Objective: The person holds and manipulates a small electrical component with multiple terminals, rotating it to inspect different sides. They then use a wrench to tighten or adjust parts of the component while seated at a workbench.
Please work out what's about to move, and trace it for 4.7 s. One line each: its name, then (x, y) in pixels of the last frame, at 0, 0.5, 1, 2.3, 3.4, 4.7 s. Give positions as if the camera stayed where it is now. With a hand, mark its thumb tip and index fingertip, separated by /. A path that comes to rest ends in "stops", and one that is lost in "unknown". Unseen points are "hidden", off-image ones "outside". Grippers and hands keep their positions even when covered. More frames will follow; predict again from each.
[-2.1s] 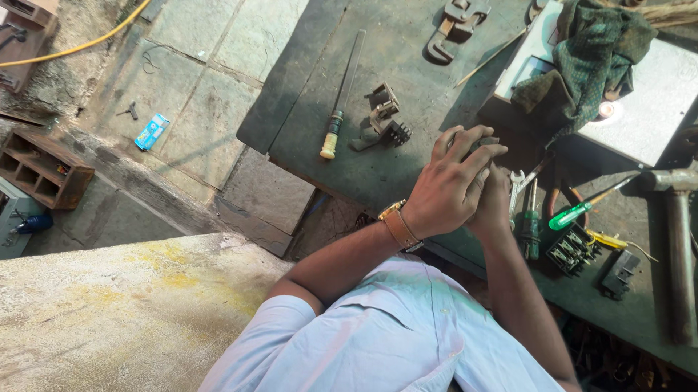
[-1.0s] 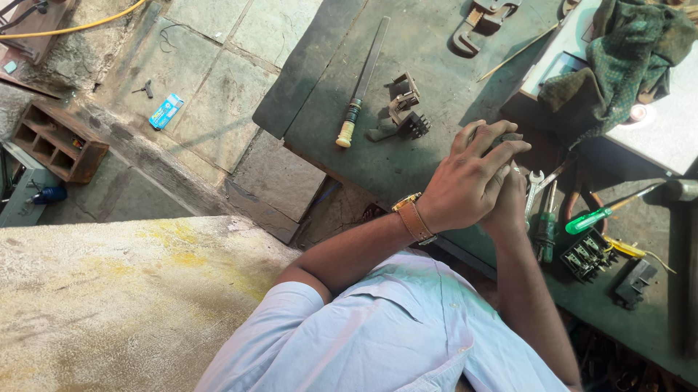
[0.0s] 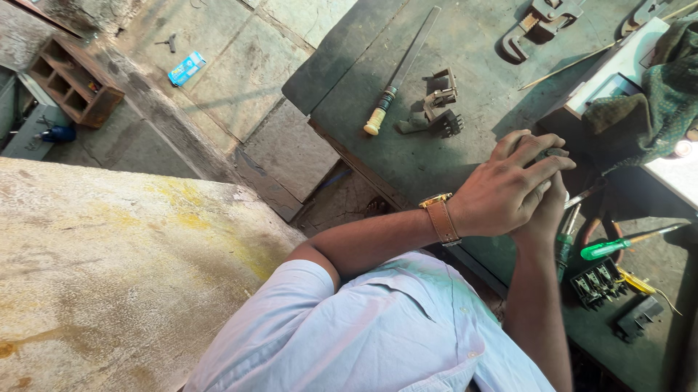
electrical switch assembly with rusty metal bracket: hidden hidden hidden hidden (498, 180) (519, 189)
small grey piece of sandpaper: hidden hidden hidden hidden (546, 212) (515, 252)
left hand: (543, 186)/(569, 162) (540, 188)/(569, 161) (540, 189)/(568, 162) (538, 187)/(565, 162) (496, 183)/(516, 120) (492, 175)/(536, 160)
right hand: (533, 166)/(531, 148) (513, 173)/(528, 147) (508, 174)/(525, 150) (519, 170)/(520, 156) (562, 200)/(573, 207) (527, 250)/(529, 246)

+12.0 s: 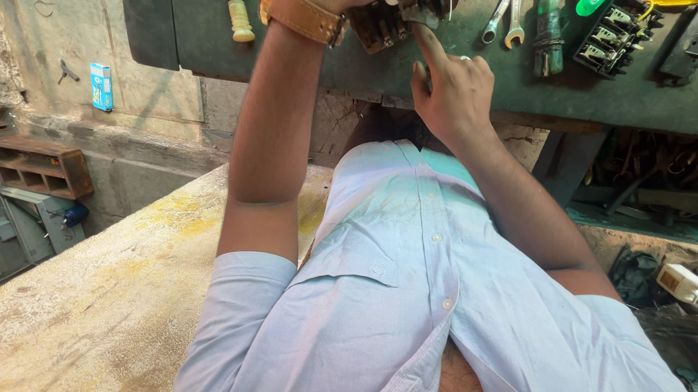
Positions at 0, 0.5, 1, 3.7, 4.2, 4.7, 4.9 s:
small grey piece of sandpaper: (421, 15) (420, 10) (420, 32) (436, 37) (421, 25) stops
right hand: (419, 62)/(423, 17) (418, 56)/(422, 19) (418, 68)/(417, 24) (427, 48)/(435, 43) (416, 62)/(417, 27) (417, 75)/(424, 25) (416, 72)/(424, 22)

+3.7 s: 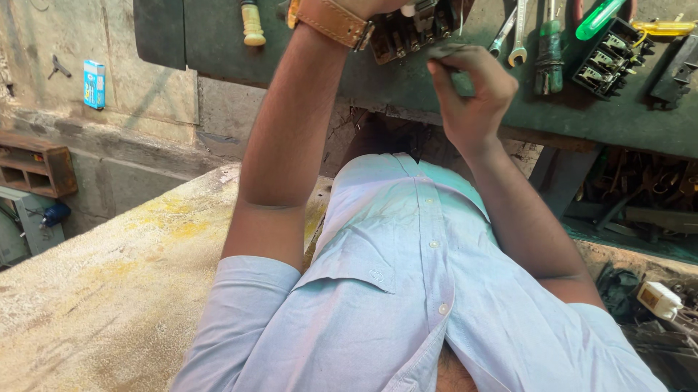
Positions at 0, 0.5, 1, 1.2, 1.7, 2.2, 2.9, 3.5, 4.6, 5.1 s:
small grey piece of sandpaper: (443, 52) (427, 40) (429, 39) (429, 37) (431, 48) (426, 46) (423, 44) (424, 50) (381, 35) (385, 50)
right hand: (434, 62)/(442, 57) (421, 75)/(423, 42) (420, 88)/(430, 41) (420, 85)/(429, 38) (427, 90)/(429, 45) (428, 65)/(425, 50) (414, 72)/(421, 43) (413, 91)/(422, 49) (389, 89)/(388, 47) (390, 98)/(385, 52)

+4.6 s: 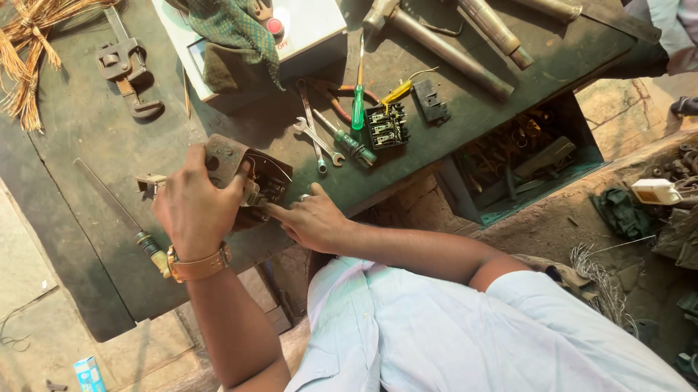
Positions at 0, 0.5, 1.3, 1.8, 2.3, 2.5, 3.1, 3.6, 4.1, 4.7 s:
electrical switch assembly with rusty metal bracket: (246, 177) (250, 177) (254, 172) (261, 157) (267, 153) (268, 151) (282, 156) (286, 144) (278, 147) (288, 151)
small grey piece of sandpaper: (257, 203) (268, 207) (273, 206) (288, 197) (293, 196) (287, 192) (303, 195) (299, 199) stops
left hand: (248, 166)/(209, 159) (247, 166)/(211, 162) (257, 167)/(221, 161) (263, 162)/(227, 145) (273, 159)/(237, 143) (269, 152)/(236, 139) (280, 132)/(258, 152) (289, 141)/(274, 152) (283, 148)/(263, 157) (284, 145)/(274, 161)
right hand: (289, 227)/(267, 205) (296, 231)/(269, 208) (301, 224)/(276, 204) (312, 219)/(287, 198) (311, 214)/(290, 196) (305, 211)/(289, 196) (306, 203)/(302, 200) (304, 216)/(294, 200) (309, 219)/(284, 201) (317, 214)/(287, 200)

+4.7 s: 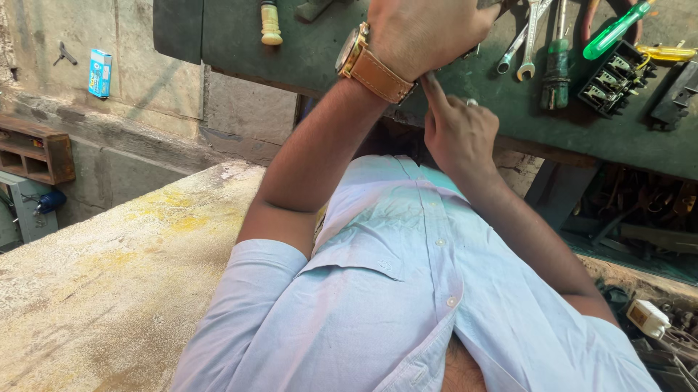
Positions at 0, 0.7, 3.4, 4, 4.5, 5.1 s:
electrical switch assembly with rusty metal bracket: (486, 13) (474, 24) hidden outside stops
right hand: (433, 106)/(424, 67) (426, 104)/(420, 66) (407, 89)/(419, 58) (411, 84)/(428, 68) (417, 82)/(429, 73) (418, 83)/(433, 77)

